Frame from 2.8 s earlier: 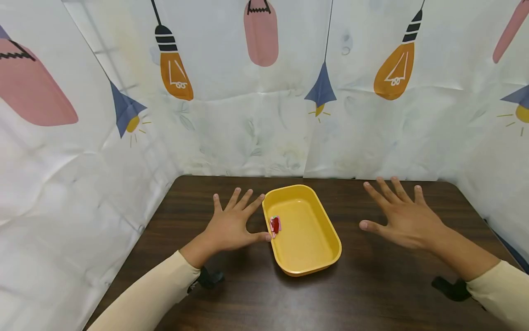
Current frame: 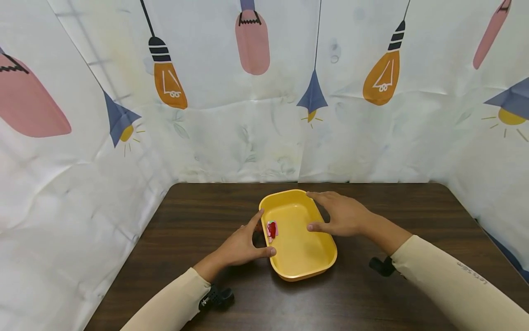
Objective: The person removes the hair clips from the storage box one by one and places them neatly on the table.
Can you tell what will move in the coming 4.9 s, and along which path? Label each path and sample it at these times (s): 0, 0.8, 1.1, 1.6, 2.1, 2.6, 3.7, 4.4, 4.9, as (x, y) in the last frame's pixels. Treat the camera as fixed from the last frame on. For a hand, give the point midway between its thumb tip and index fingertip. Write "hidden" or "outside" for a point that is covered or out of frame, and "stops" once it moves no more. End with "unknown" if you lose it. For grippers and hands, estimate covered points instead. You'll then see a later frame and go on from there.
right hand: (299, 211) (282, 210) (277, 208) (271, 206) (266, 208) (264, 210) (264, 219) (265, 232) (265, 237)

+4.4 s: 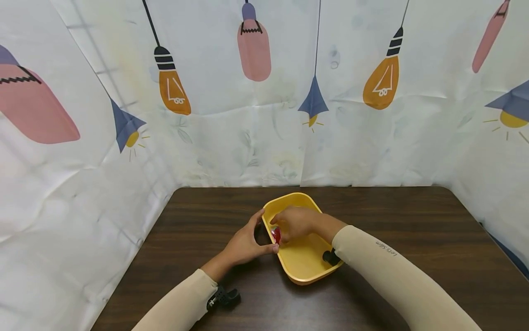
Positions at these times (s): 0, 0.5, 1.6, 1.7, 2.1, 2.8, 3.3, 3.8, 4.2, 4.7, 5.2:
small red hair clip: hidden (276, 232) (277, 232) (277, 230) (281, 219) (298, 206) (317, 201) (335, 205) (347, 208) (355, 210) (359, 214)
right hand: (267, 236) (267, 241) (269, 241) (269, 238) (272, 226) (289, 211) (307, 206) (327, 209) (340, 211) (348, 214) (352, 216)

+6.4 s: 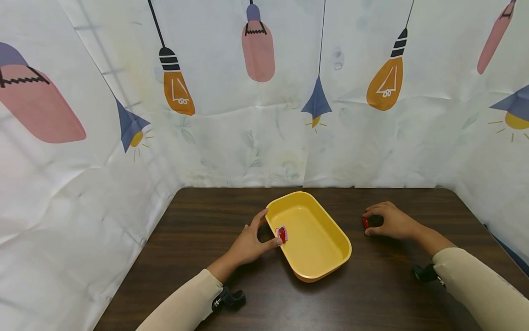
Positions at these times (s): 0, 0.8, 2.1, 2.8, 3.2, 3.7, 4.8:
right hand: (358, 227) (353, 215) (315, 201) (297, 202) (289, 203) (280, 210) (272, 230)

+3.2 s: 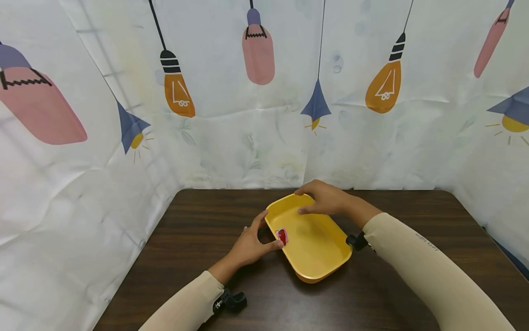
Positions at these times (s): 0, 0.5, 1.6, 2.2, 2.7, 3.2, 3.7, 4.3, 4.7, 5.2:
small red hair clip: hidden hidden hidden (282, 234) (282, 235) (281, 234) (281, 234) (281, 232) (283, 223) (290, 214)
right hand: (289, 205) (280, 212) (272, 232) (273, 239) (273, 241) (273, 240) (273, 240) (272, 236) (275, 228) (282, 218)

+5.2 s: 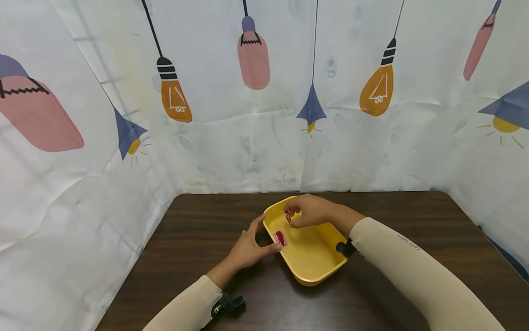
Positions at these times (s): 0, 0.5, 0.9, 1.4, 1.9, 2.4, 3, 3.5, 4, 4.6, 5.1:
small red hair clip: (288, 217) (298, 211) (308, 209) (320, 207) (332, 209) (343, 210) (356, 211) (366, 216) (367, 223) (368, 226) (367, 228)
right hand: (280, 221) (289, 215) (300, 212) (313, 211) (324, 212) (335, 213) (349, 214) (360, 218) (361, 224) (361, 229) (360, 231)

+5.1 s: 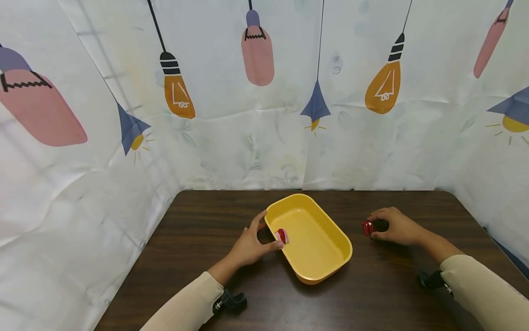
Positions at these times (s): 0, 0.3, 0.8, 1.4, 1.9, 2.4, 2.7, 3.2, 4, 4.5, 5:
right hand: (364, 230) (364, 230) (359, 218) (345, 208) (334, 203) (321, 203) (315, 202) (302, 204) (287, 208) (279, 212) (275, 221)

